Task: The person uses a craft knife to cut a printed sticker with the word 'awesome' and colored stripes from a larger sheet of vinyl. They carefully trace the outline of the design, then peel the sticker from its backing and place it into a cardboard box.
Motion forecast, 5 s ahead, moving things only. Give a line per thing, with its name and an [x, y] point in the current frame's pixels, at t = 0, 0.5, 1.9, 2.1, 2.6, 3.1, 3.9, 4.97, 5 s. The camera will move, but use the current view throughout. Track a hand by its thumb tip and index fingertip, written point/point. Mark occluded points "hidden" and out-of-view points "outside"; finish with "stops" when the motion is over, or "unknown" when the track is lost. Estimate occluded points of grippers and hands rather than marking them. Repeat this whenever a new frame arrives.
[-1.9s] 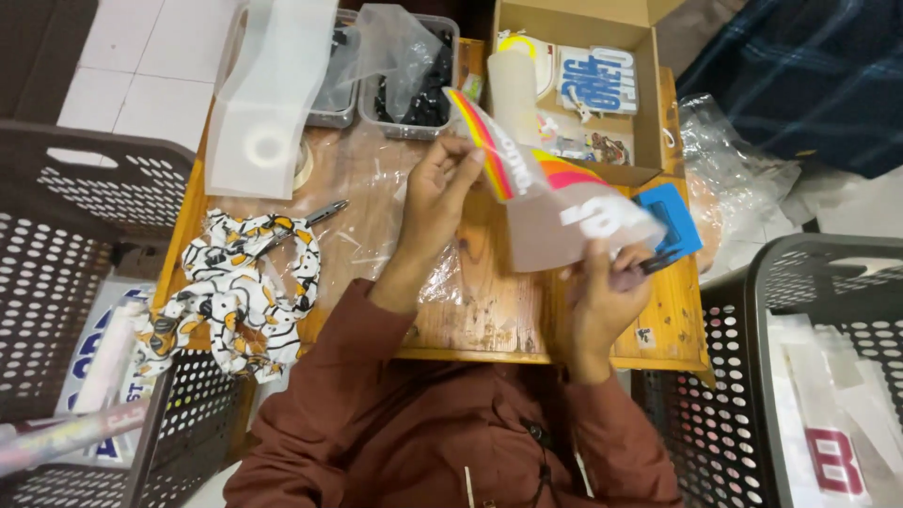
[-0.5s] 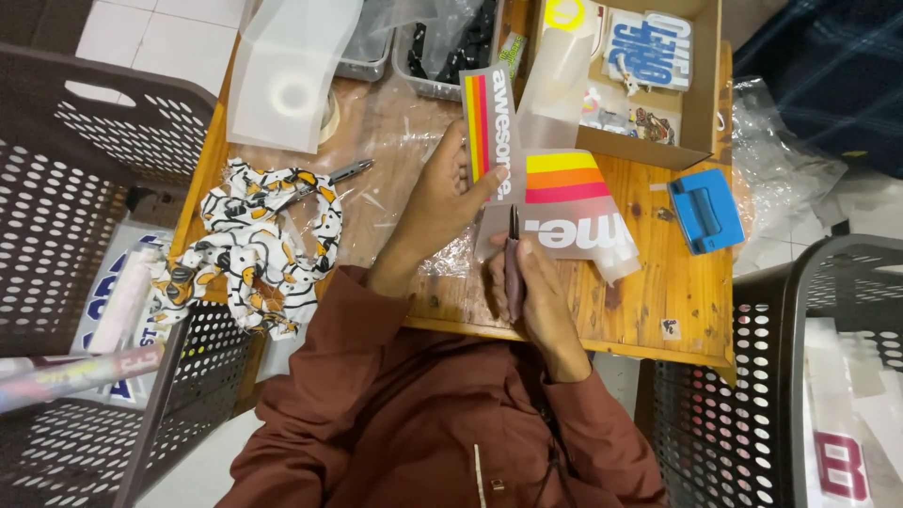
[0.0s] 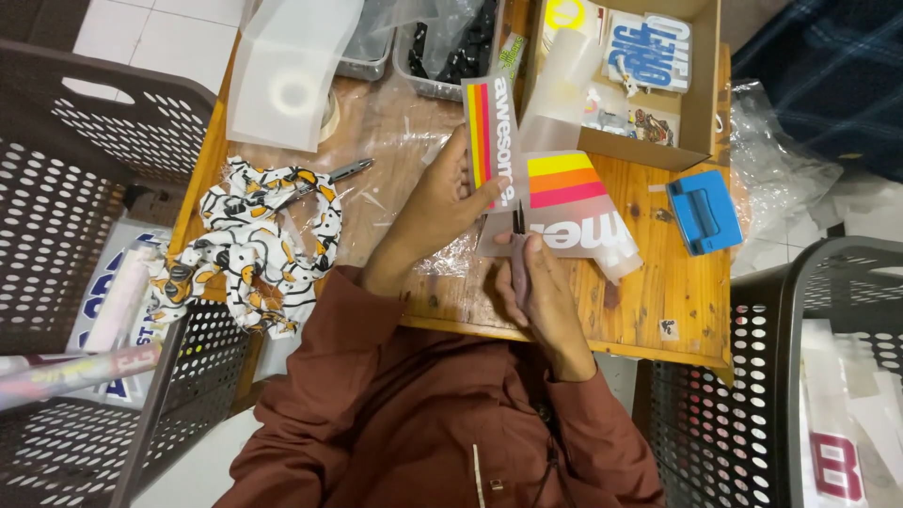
small striped 'awesome' sticker: [490, 141] [484, 139] [497, 153] [498, 153] [500, 153] [500, 160] [492, 161] stops
left hand: [506, 181]/[499, 129] [495, 197]/[494, 131] [498, 200]/[503, 134] [497, 203]/[503, 134] [500, 203]/[504, 129] [508, 208]/[512, 135] [517, 197]/[514, 202] stops
right hand: [543, 236]/[495, 241] [535, 243]/[499, 251] [541, 247]/[509, 252] stops

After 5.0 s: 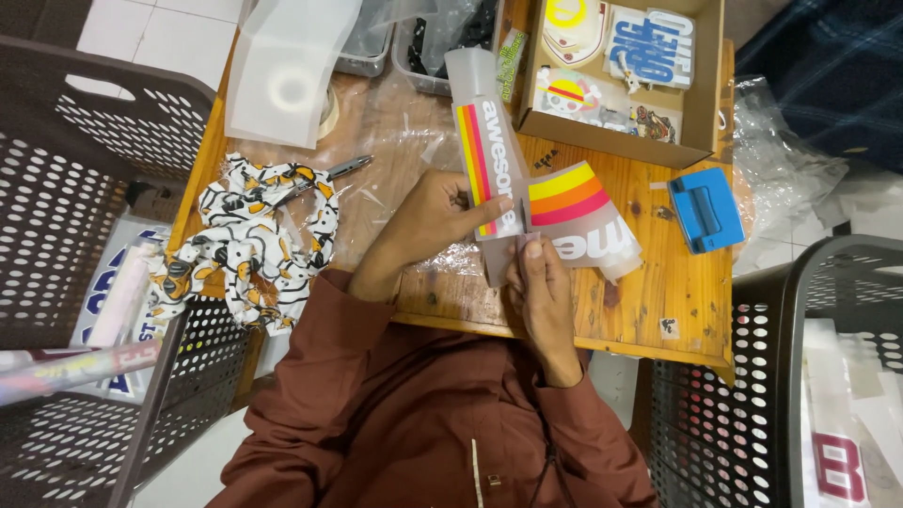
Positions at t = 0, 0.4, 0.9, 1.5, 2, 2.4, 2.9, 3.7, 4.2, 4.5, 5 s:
small striped 'awesome' sticker: [487, 167] [486, 174] [493, 183] [492, 189] [488, 177] [486, 181] [493, 198] [498, 196] [489, 203] [487, 214] [487, 260]
large translucent vinyl sheet with 'awesome' print: [567, 209] [569, 215] [579, 222] [583, 221] [578, 212] [577, 212] [590, 216] [592, 214] [591, 214] [591, 212] [575, 218]
pink-handled craft snips: [526, 246] [526, 246] [526, 245] [525, 245] [522, 244] [538, 240] [540, 237] [545, 233] [542, 235] [540, 237] [556, 255]
left hand: [511, 199]/[509, 208] [511, 207]/[508, 215] [513, 217]/[507, 227] [515, 227]/[510, 233] [506, 218]/[507, 192] [499, 222]/[503, 183] [513, 246]/[521, 196] [519, 248]/[518, 189] [501, 217]/[492, 185] [507, 224]/[500, 186] [499, 277]/[476, 250]
right hand: [536, 245]/[508, 252] [538, 241]/[510, 254] [538, 246]/[509, 258] [537, 246]/[512, 258] [533, 247]/[507, 258] [551, 245]/[523, 258] [549, 238]/[526, 262] [552, 235]/[529, 253] [548, 237]/[524, 257] [544, 240]/[527, 265] [565, 251]/[570, 288]

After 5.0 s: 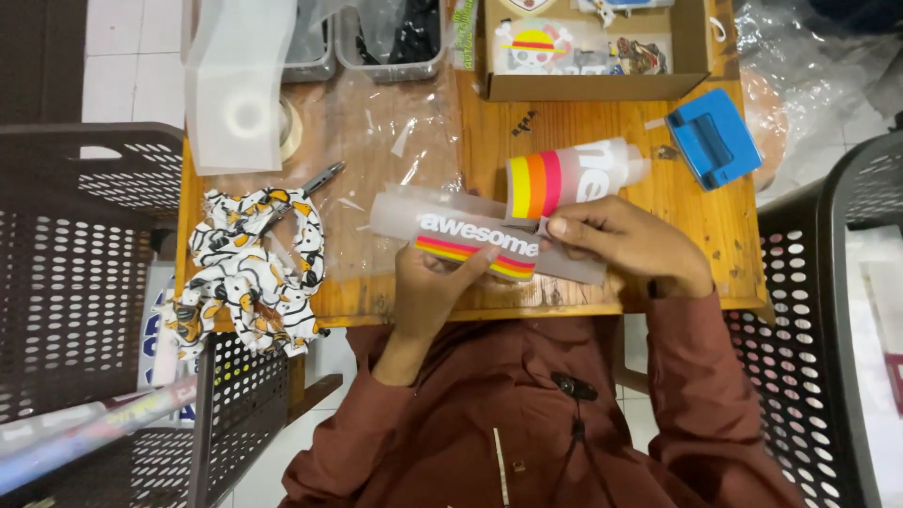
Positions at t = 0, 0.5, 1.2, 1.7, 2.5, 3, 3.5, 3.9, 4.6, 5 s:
small striped 'awesome' sticker: [478, 243] [482, 256] [480, 256] [481, 255] [481, 258] [484, 261] [484, 261] [485, 263] [486, 263] [502, 276]
pink-handled craft snips: [545, 226] [537, 229] [536, 231] [532, 230] [521, 231] [516, 234] [512, 234] [509, 235] [504, 234] [501, 236]
left hand: [492, 259]/[466, 235] [500, 264]/[478, 244] [499, 263]/[479, 225] [502, 263]/[481, 225] [505, 266]/[486, 221] [509, 270]/[491, 221] [510, 270]/[492, 224] stops
right hand: [551, 220]/[566, 257] [540, 223]/[564, 258] [535, 224]/[554, 259] [536, 227]/[547, 258] [525, 228]/[542, 261] [516, 230]/[533, 264] [510, 227]/[523, 264] [512, 231]/[509, 260] [512, 235]/[486, 229] [508, 235]/[480, 235]

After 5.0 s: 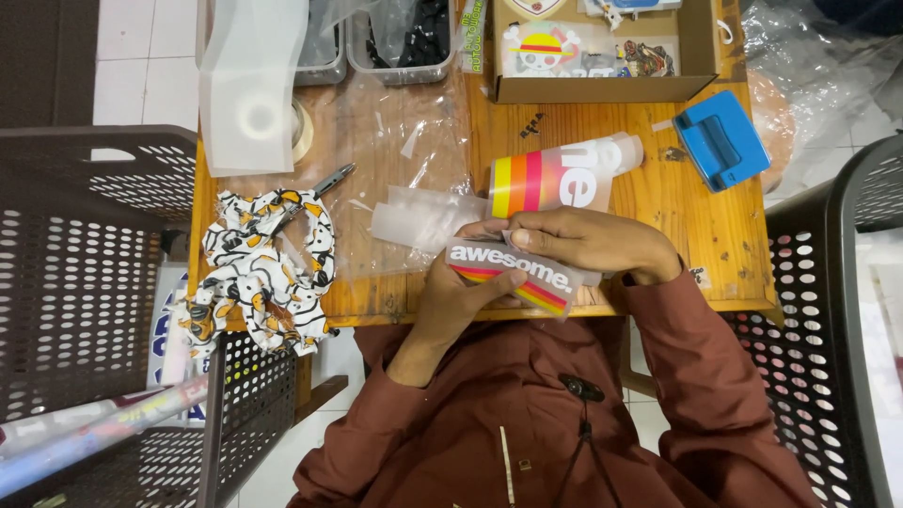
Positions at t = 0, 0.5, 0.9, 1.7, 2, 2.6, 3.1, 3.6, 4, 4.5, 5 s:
small striped 'awesome' sticker: [509, 275] [514, 276] [515, 276] [518, 277] [519, 276] [521, 276] [516, 263] [517, 275] [526, 257] [532, 266] [539, 274]
large translucent vinyl sheet with 'awesome' print: [555, 179] [556, 180] [554, 180] [554, 180] [554, 179] [542, 159] stops
pink-handled craft snips: [508, 236] [506, 237] [503, 238] [500, 240] [499, 239] [508, 230] [698, 169] [668, 188] [647, 188] [650, 200] [650, 200]
left hand: [522, 274]/[500, 221] [526, 275]/[502, 219] [524, 274]/[498, 216] [526, 276]/[498, 215] [527, 280]/[498, 216] [523, 274]/[493, 215] [526, 268]/[507, 233] [533, 285]/[516, 261] [532, 290]/[481, 205] [506, 284]/[503, 241] [512, 285]/[516, 249]
right hand: [516, 234]/[487, 235] [514, 236]/[485, 240] [510, 237]/[481, 242] [502, 237]/[472, 240] [505, 238]/[475, 239] [519, 218]/[491, 227] [678, 170]/[685, 168] [650, 201]/[673, 176] [646, 181]/[661, 159] [611, 163]/[650, 120] [540, 289]/[536, 259]

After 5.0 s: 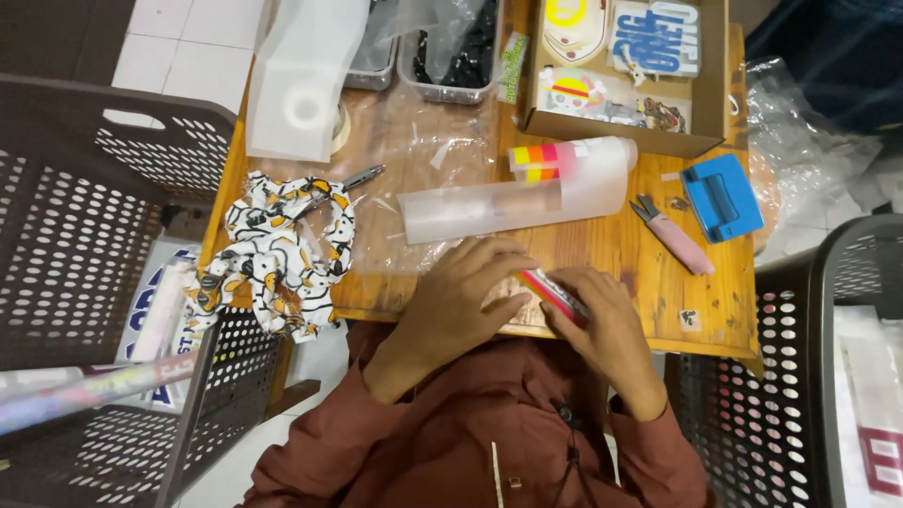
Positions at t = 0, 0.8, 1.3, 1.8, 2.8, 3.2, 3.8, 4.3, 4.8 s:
small striped 'awesome' sticker: [552, 294] [513, 153] [462, 134] [454, 141] stops
large translucent vinyl sheet with 'awesome' print: [564, 182] [564, 182] [570, 176] [599, 212] [596, 175] [708, 231] [785, 283] [493, 171] [464, 227]
left hand: [528, 298]/[537, 265] [462, 145]/[458, 91] [420, 147]/[416, 111] [535, 206]/[560, 164] [531, 133]/[538, 117] [563, 175]/[559, 161] [585, 268]/[600, 247] [299, 153]/[288, 134] [298, 292]/[334, 238]
right hand: [546, 310]/[547, 281] [559, 186]/[570, 138] [618, 183]/[629, 177] [665, 207]/[674, 214] [666, 239]/[670, 237] [817, 274]/[821, 267] outside/[890, 234] [769, 225]/[780, 226] [623, 194]/[629, 182]

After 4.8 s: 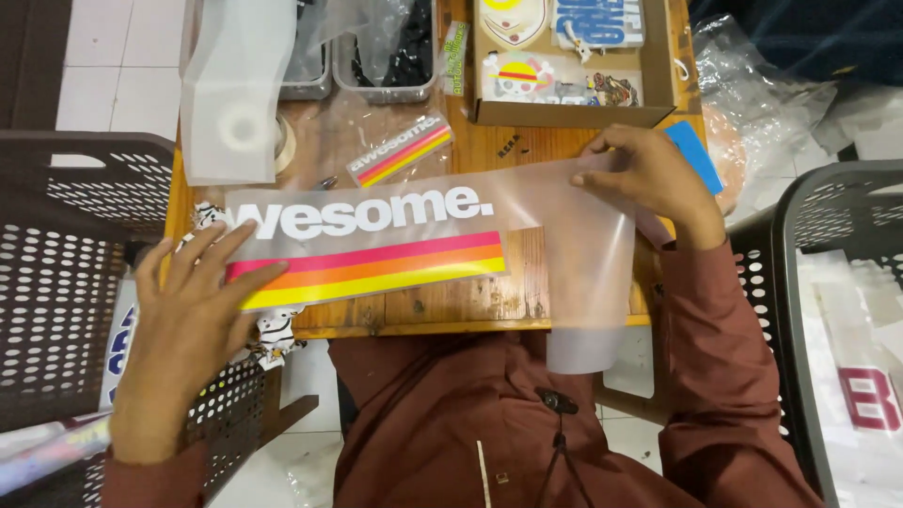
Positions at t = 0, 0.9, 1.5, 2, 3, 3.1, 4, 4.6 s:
large translucent vinyl sheet with 'awesome' print: [416, 237] [424, 242] [406, 242] [449, 229] [491, 235] [489, 236] [495, 248] [495, 243]
pink-handled craft snips: [652, 229] [634, 194] [605, 269] [578, 239] [565, 174] [560, 175] [561, 196] [569, 190]
left hand: [257, 325]/[285, 265] [487, 239]/[507, 198] [476, 202]/[514, 194] [499, 181]/[538, 139] [512, 190]/[520, 123] [507, 193]/[515, 129] [506, 209]/[517, 137] [504, 203]/[510, 128]
right hand: [576, 179]/[581, 167] [632, 207]/[643, 189] [605, 284]/[591, 242] [591, 247]/[565, 225] [579, 178]/[544, 178] [576, 178]/[541, 174] [565, 179]/[529, 191] [579, 185]/[554, 201]

